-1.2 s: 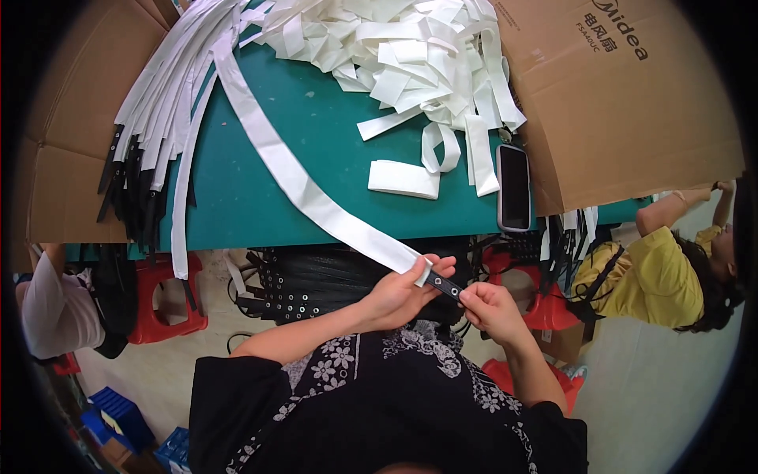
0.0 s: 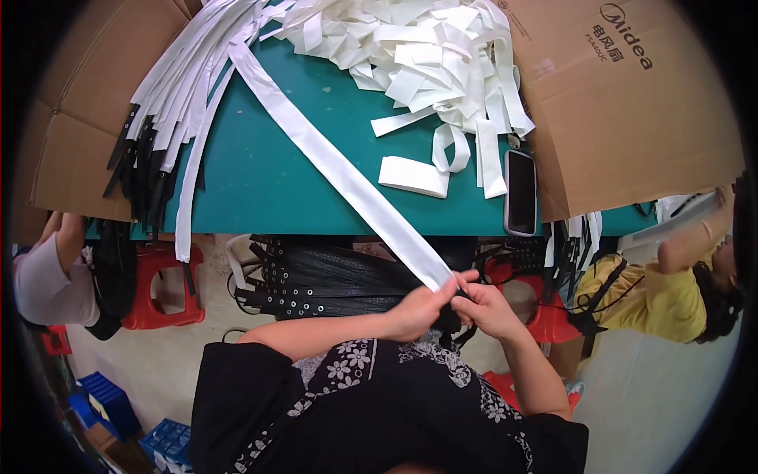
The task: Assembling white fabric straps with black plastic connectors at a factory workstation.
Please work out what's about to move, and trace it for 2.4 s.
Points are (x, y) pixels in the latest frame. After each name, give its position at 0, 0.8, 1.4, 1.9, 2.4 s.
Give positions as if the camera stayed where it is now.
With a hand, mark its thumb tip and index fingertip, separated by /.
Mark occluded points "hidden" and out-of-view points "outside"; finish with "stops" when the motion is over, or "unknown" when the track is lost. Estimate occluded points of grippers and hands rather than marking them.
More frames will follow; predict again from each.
long white fabric sleeve: (341, 173) (328, 149) (323, 143) stops
black strap with metal eyelets: (462, 294) (448, 277) (434, 271) (432, 262) (419, 262)
left hand: (453, 277)/(472, 283) (430, 239)/(446, 251) (385, 208)/(408, 209) (389, 204)/(411, 203) (397, 208)/(410, 200)
right hand: (455, 303)/(457, 311) (469, 317)/(465, 325) (465, 305)/(459, 316) (450, 287)/(448, 299) (434, 273)/(430, 289)

